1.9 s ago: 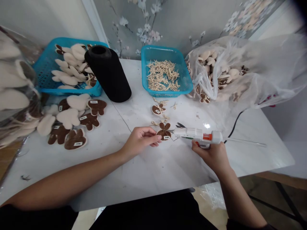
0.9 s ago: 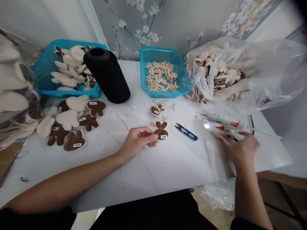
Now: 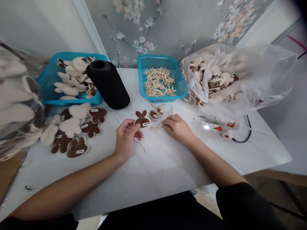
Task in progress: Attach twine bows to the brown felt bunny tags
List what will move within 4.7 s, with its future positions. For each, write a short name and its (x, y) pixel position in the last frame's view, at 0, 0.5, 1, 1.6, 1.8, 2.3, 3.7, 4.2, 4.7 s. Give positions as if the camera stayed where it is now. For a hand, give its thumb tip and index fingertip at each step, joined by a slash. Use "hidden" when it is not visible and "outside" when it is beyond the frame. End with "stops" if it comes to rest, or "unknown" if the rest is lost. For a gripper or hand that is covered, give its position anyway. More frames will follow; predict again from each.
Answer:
brown felt bunny tag: (142, 119) (143, 120) (144, 122) (154, 147) (152, 148) (152, 147) (156, 132) (156, 134) (156, 138)
twine bow: (155, 127) (155, 131) (153, 133) (164, 127) (155, 141) (153, 144) (156, 131) (158, 133) (158, 136)
left hand: (140, 125)/(136, 126) (141, 125)/(138, 127) (142, 126)/(138, 128) (151, 145)/(149, 146) (149, 147)/(149, 149) (149, 146)/(150, 148) (155, 137)/(150, 138) (157, 140)/(155, 140) (156, 134)/(152, 137)
right hand: (163, 126)/(161, 124) (156, 134)/(158, 135) (156, 135)/(155, 135) (169, 129)/(167, 130) (162, 141)/(161, 143) (159, 145)/(157, 147) (158, 138)/(158, 129) (158, 139)/(159, 138) (157, 143)/(154, 138)

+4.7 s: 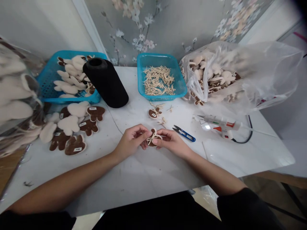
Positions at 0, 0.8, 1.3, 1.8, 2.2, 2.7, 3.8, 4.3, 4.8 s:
brown felt bunny tag: (153, 138) (151, 146) (151, 144) (153, 147) (153, 144) (154, 142) (150, 143) stops
twine bow: (154, 136) (151, 144) (150, 143) (150, 146) (151, 142) (152, 141) (148, 143) stops
left hand: (153, 133)/(150, 137) (152, 141)/(152, 142) (152, 140)/(150, 141) (155, 139)/(150, 148) (153, 137)/(151, 146) (155, 141)/(153, 145) (152, 138)/(148, 148) stops
right hand: (153, 142)/(152, 138) (153, 148)/(153, 148) (155, 147)/(152, 143) (153, 151)/(151, 146) (156, 145)/(153, 140) (157, 141)/(156, 141) (153, 143)/(154, 147) (155, 141)/(154, 138) (157, 145)/(157, 139)

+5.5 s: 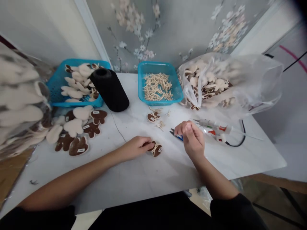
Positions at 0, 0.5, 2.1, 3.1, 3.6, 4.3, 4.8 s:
brown felt bunny tag: (156, 149) (164, 142) hidden hidden hidden hidden hidden
twine bow: (155, 149) (162, 141) hidden hidden hidden hidden hidden
brown felt bunny tag: (79, 146) (79, 146) (79, 146) (79, 146) (79, 146) (75, 177) (134, 180)
left hand: (155, 144)/(151, 150) (156, 118)/(151, 111) (228, 73)/(227, 69) (194, 82)/(195, 80) (184, 172)/(191, 162) (94, 172)/(93, 160) (141, 180)/(147, 170)
right hand: (188, 125)/(183, 135) (228, 163)/(225, 167) (198, 147)/(193, 154) (191, 149)/(187, 152) (207, 153)/(202, 166) (209, 175)/(203, 164) (152, 175)/(147, 168)

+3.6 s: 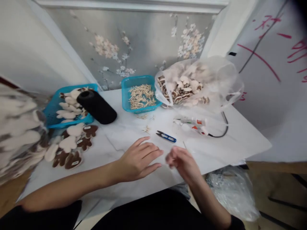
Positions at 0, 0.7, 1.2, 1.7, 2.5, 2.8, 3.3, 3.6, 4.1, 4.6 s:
brown felt bunny tag: (73, 160) (71, 186) (116, 179) (122, 168) (123, 165) (124, 166) (123, 164) (123, 157) (129, 145) (130, 147)
black thread spool: (98, 107) (98, 107) (98, 107) (98, 107) (98, 107) (98, 107) (96, 112) (104, 102) (111, 92) (111, 92)
left hand: (159, 169)/(164, 158) (90, 182)/(89, 172) (129, 183)/(133, 173) (128, 177)/(132, 170) (119, 173)/(122, 165) (101, 133)/(96, 128) (101, 123)/(101, 123) (107, 118)/(110, 119) (130, 152)/(132, 155) (132, 153)/(135, 152)
right hand: (178, 149)/(177, 161) (189, 169)/(187, 161) (137, 176)/(133, 171) (138, 173)/(133, 170) (139, 166)/(135, 169) (139, 166)/(135, 170) (137, 164)/(135, 168) (134, 159)/(131, 160) (139, 151)/(135, 148) (139, 151)/(136, 146)

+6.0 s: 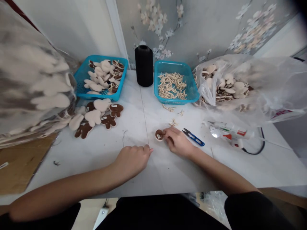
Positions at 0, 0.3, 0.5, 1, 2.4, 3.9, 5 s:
brown felt bunny tag: (160, 135) (149, 147) (148, 154) (147, 149) (141, 142) (151, 136) (151, 136)
left hand: (151, 151)/(143, 153) (147, 165)/(147, 167) (149, 172)/(146, 175) (148, 148)/(142, 150) (143, 143)/(137, 145) (150, 132)/(146, 135) (149, 131)/(142, 136)
right hand: (168, 138)/(166, 141) (161, 149)/(158, 153) (159, 154)/(154, 159) (158, 149)/(160, 154) (150, 141)/(149, 147) (156, 137)/(154, 138) (157, 132)/(160, 133)

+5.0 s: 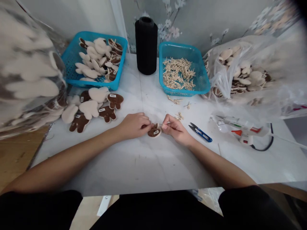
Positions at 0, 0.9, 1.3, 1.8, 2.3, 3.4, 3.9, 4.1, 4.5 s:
brown felt bunny tag: (155, 131) (155, 132) (153, 129) (158, 114) (171, 84) (182, 99) (179, 98) (186, 112) (186, 111)
left hand: (152, 125)/(144, 131) (155, 124)/(148, 133) (153, 109)/(142, 120) (160, 117)/(157, 107) (175, 84)/(160, 87) (184, 99)/(179, 103) (178, 100)/(170, 101) (183, 117)/(178, 121) (179, 113)/(184, 119)
right hand: (163, 126)/(166, 128) (156, 129)/(156, 133) (154, 125)/(155, 129) (160, 110)/(159, 113) (185, 100)/(180, 103) (190, 96)/(184, 103) (196, 97)/(188, 102) (196, 96)/(189, 103) (195, 100)/(189, 107)

